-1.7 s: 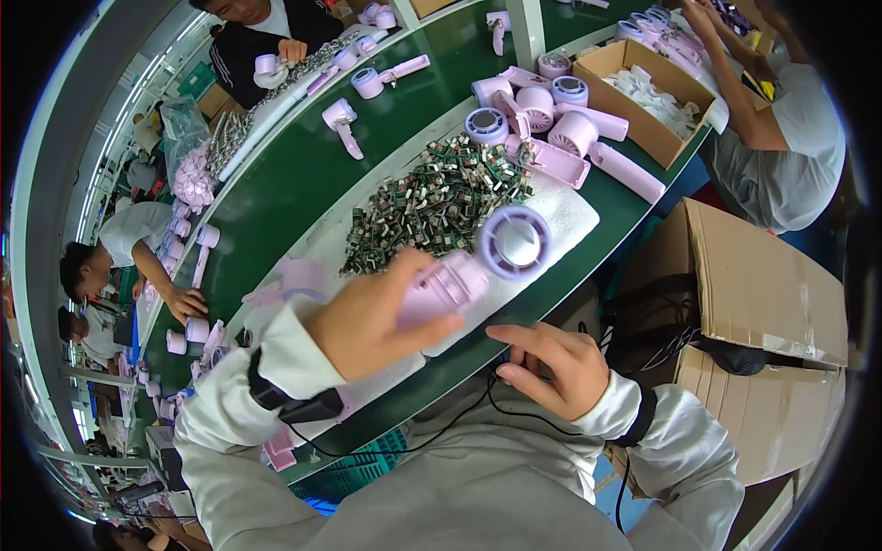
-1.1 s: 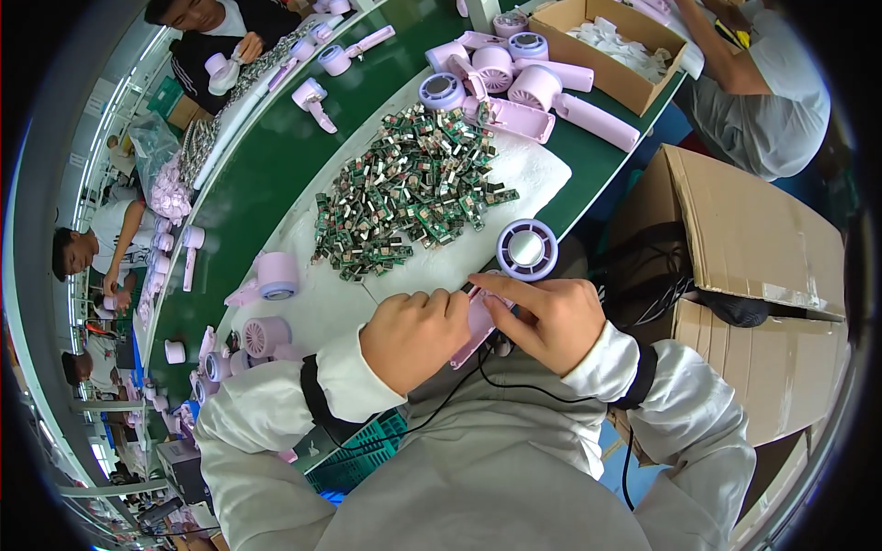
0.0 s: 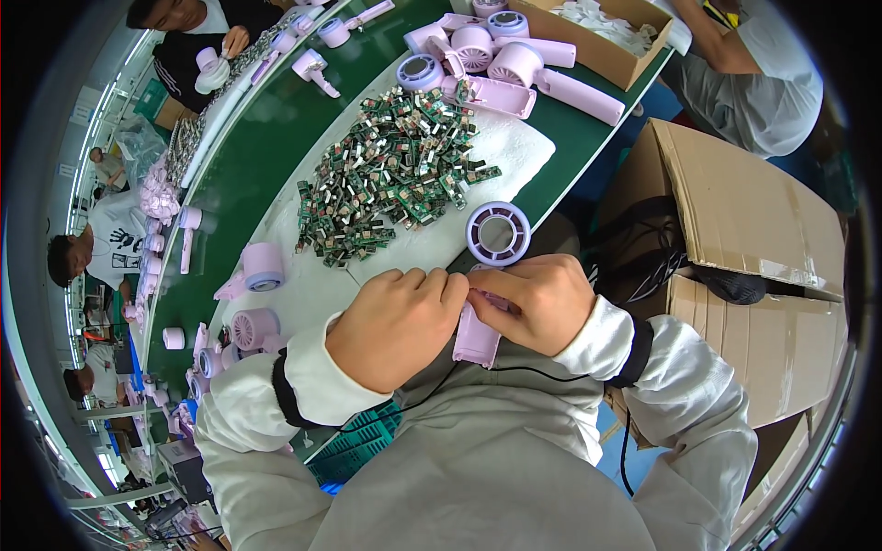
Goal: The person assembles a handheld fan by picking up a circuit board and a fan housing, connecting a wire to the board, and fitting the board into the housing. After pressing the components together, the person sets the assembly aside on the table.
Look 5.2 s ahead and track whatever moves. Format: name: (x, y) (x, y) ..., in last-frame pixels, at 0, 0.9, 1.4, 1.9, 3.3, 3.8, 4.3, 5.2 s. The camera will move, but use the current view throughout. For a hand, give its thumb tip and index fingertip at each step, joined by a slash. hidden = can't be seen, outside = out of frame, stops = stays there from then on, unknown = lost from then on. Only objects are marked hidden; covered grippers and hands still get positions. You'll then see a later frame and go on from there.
small green circuit board: hidden (325, 162) (365, 215) (408, 291) (453, 304) (446, 300) stops
left hand: (435, 310)/(435, 305) (332, 168)/(333, 145) (366, 226)/(361, 178) (398, 300)/(400, 271) (440, 318)/(448, 294) (434, 312)/(440, 287) stops

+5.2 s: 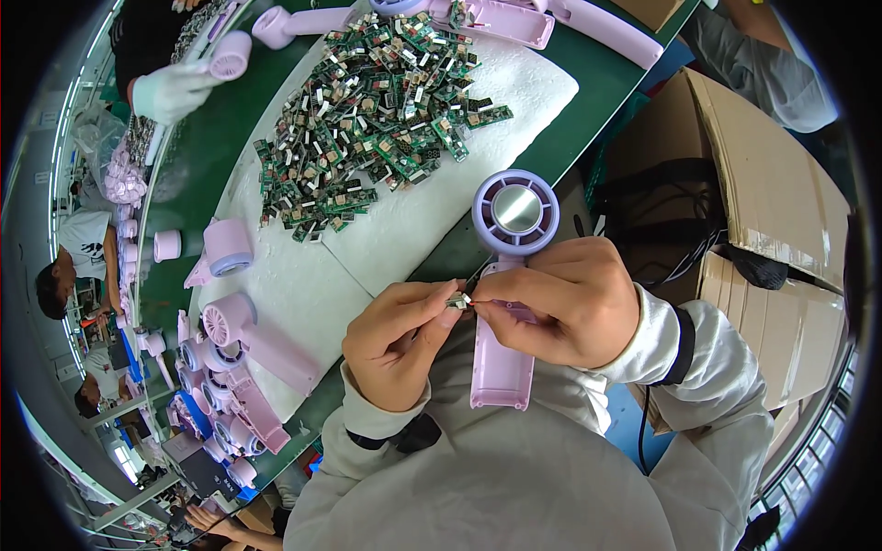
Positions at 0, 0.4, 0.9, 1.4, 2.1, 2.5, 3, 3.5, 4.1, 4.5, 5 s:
pink fan housing with purple ring: (509, 275) (504, 273) (503, 295) (502, 283) (491, 275) (492, 276) (499, 279) (502, 280) (480, 397) (118, 220) (149, 186)
pink fan housing with purple ring: (167, 245) (167, 245) (167, 245) (167, 245) (167, 245) (167, 245) (167, 245) (167, 245) (167, 245) (167, 245) (157, 139)
small green circuit board: (459, 300) (452, 300) (456, 330) (452, 308) (447, 301) (450, 309) (462, 313) (459, 313) (375, 445) hidden hidden
left hand: (447, 313)/(446, 285) (437, 312)/(443, 289) (441, 346)/(449, 322) (443, 327)/(445, 298) (439, 319)/(433, 289) (440, 322)/(438, 297) (448, 329)/(446, 303) (449, 332)/(442, 309) (416, 534)/(388, 380) (96, 244)/(111, 235) (181, 152)/(175, 122)
right hand: (494, 305)/(486, 296) (485, 300)/(476, 291) (474, 334)/(466, 317) (478, 318)/(460, 296) (482, 304)/(477, 288) (491, 314)/(483, 298) (506, 320)/(491, 301) (484, 331)/(474, 317) (478, 461)/(491, 455) (461, 430)/(470, 411) (473, 350)/(482, 326)

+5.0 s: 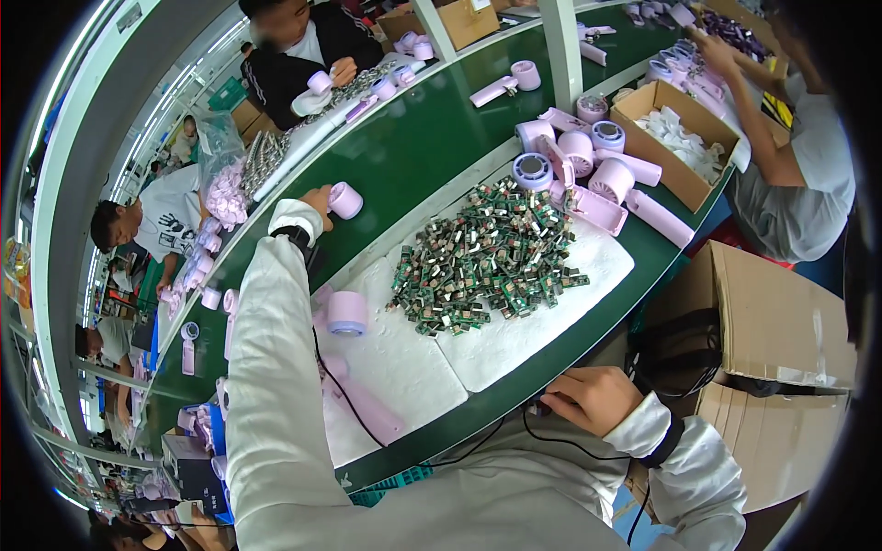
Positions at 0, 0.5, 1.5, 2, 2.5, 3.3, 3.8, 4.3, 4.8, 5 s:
pink fan housing with purple ring: (331, 237) (442, 233) stops
pink fan housing with purple ring: (340, 202) (435, 243) (579, 373) (569, 385) (569, 391) (563, 391) (582, 388) (568, 384) (554, 390) (558, 391)
small green circuit board: hidden hidden hidden hidden (498, 323) (517, 401) (549, 387) (544, 383) (517, 386) (527, 397)
left hand: (331, 217)/(333, 191) (430, 223)/(437, 246) (547, 381)/(541, 381) (518, 395)/(512, 382) (486, 333)/(497, 315) (520, 410)/(524, 392) (550, 396)/(546, 393) (544, 398)/(545, 392) (519, 403)/(520, 395) (529, 414)/(530, 403)
right hand: (549, 402)/(554, 392) (555, 400)/(552, 373) (577, 389)/(573, 374) (563, 407)/(561, 396) (565, 404)/(562, 395) (563, 397)/(559, 388) (577, 401)/(574, 391) (565, 399)/(561, 385) (549, 400)/(542, 393) (550, 404)/(548, 398)

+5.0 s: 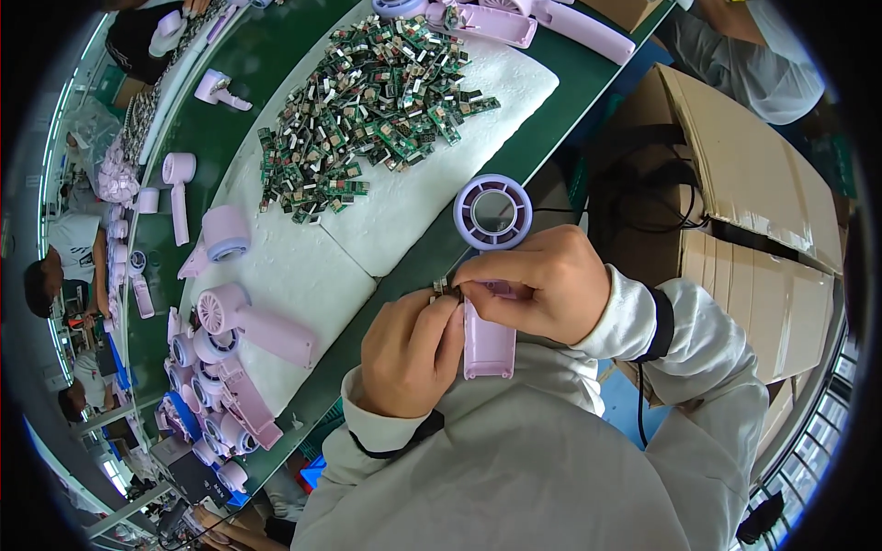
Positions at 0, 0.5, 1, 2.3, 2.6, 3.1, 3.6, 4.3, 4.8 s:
pink fan housing with purple ring: (491, 270) (487, 278) (489, 274) (481, 265) (489, 257) (493, 245) (487, 256) (495, 256) (498, 254)
small green circuit board: (442, 288) (429, 292) (442, 292) (448, 280) (447, 278) (446, 274) (445, 269) (469, 270) (479, 259)
left hand: (454, 313)/(448, 297) (435, 309)/(435, 287) (433, 314)/(430, 277) (441, 301)/(443, 270) (456, 282)/(458, 255) (462, 263)/(460, 233) (437, 287)/(432, 258) (458, 293)/(456, 264) (482, 280)/(445, 228)
right hand: (478, 295)/(472, 286) (479, 301)/(466, 292) (480, 292)/(470, 287) (463, 310)/(451, 293) (515, 272)/(500, 253) (533, 262)/(519, 232) (493, 274)/(477, 261) (501, 284)/(497, 274) (522, 266)/(523, 250)

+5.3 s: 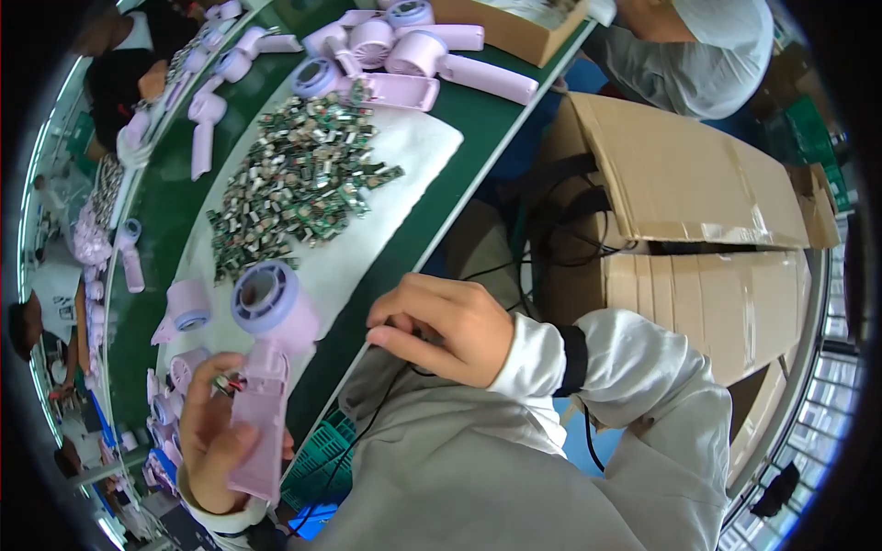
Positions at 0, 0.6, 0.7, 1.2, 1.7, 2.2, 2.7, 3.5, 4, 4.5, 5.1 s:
pink fan housing with purple ring: (266, 366) (140, 184) (142, 186) (159, 161) stops
pink fan housing with purple ring: (204, 127) (204, 127) (204, 127) (207, 95) (215, 167) (370, 316) (385, 319) (374, 307) (370, 300) (373, 305) (386, 310)
left hand: (247, 425)/(237, 347) (126, 187)/(130, 184) (136, 179)/(126, 178) (212, 121)/(187, 121) (173, 214)/(205, 225) (341, 355)/(332, 349) (355, 345)/(336, 350) (351, 342)/(334, 340) (340, 332)/(328, 339) (342, 331)/(328, 342) (356, 336)/(341, 343)
right hand: (380, 347)/(378, 323) (363, 408)/(366, 389) (367, 403)/(369, 383) (366, 390)/(372, 370) (372, 327)/(368, 306) (364, 336)/(338, 308) (375, 344)/(360, 324) (370, 338)/(337, 309) (365, 326)/(336, 295) (368, 323)/(350, 299) (369, 335)/(360, 317)

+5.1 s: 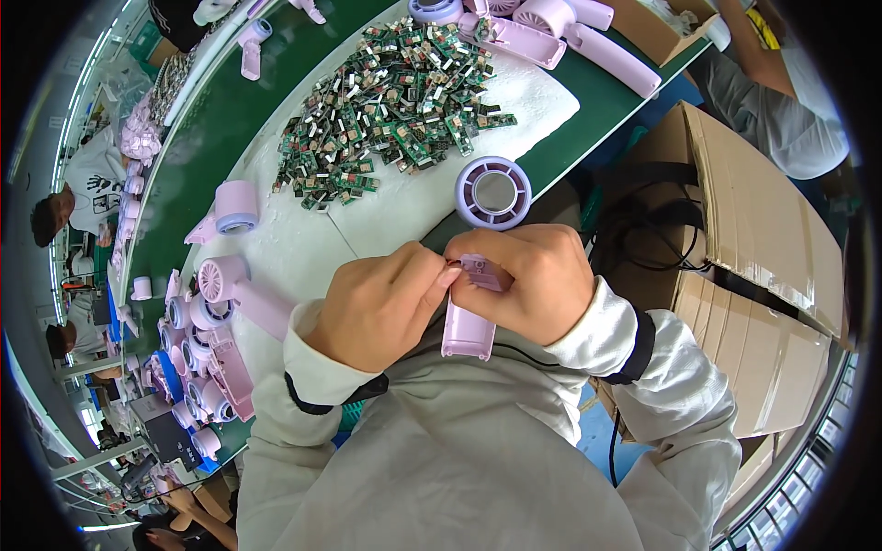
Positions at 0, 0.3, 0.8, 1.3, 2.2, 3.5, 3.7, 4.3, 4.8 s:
pink fan housing with purple ring: (481, 255) (484, 265) (480, 265) (481, 268) (484, 246) (464, 258) (469, 260) (485, 248) (495, 243)
small green circuit board: hidden hidden (312, 221) (322, 242) (380, 269) (414, 265) (424, 283) (395, 289) (443, 263)
left hand: (449, 274)/(428, 279) (391, 261)/(380, 250) (312, 232)/(301, 199) (320, 258)/(314, 233) (364, 275)/(365, 244) (426, 290)/(398, 266) (425, 297)/(399, 257) (405, 297)/(409, 255) (437, 278)/(439, 240)
right hand: (462, 277)/(459, 254) (461, 286)/(461, 266) (465, 287)/(456, 270) (463, 294)/(458, 277) (458, 274)/(464, 259) (456, 282)/(443, 260) (463, 282)/(445, 264) (467, 279)/(458, 259) (481, 266)/(474, 255)

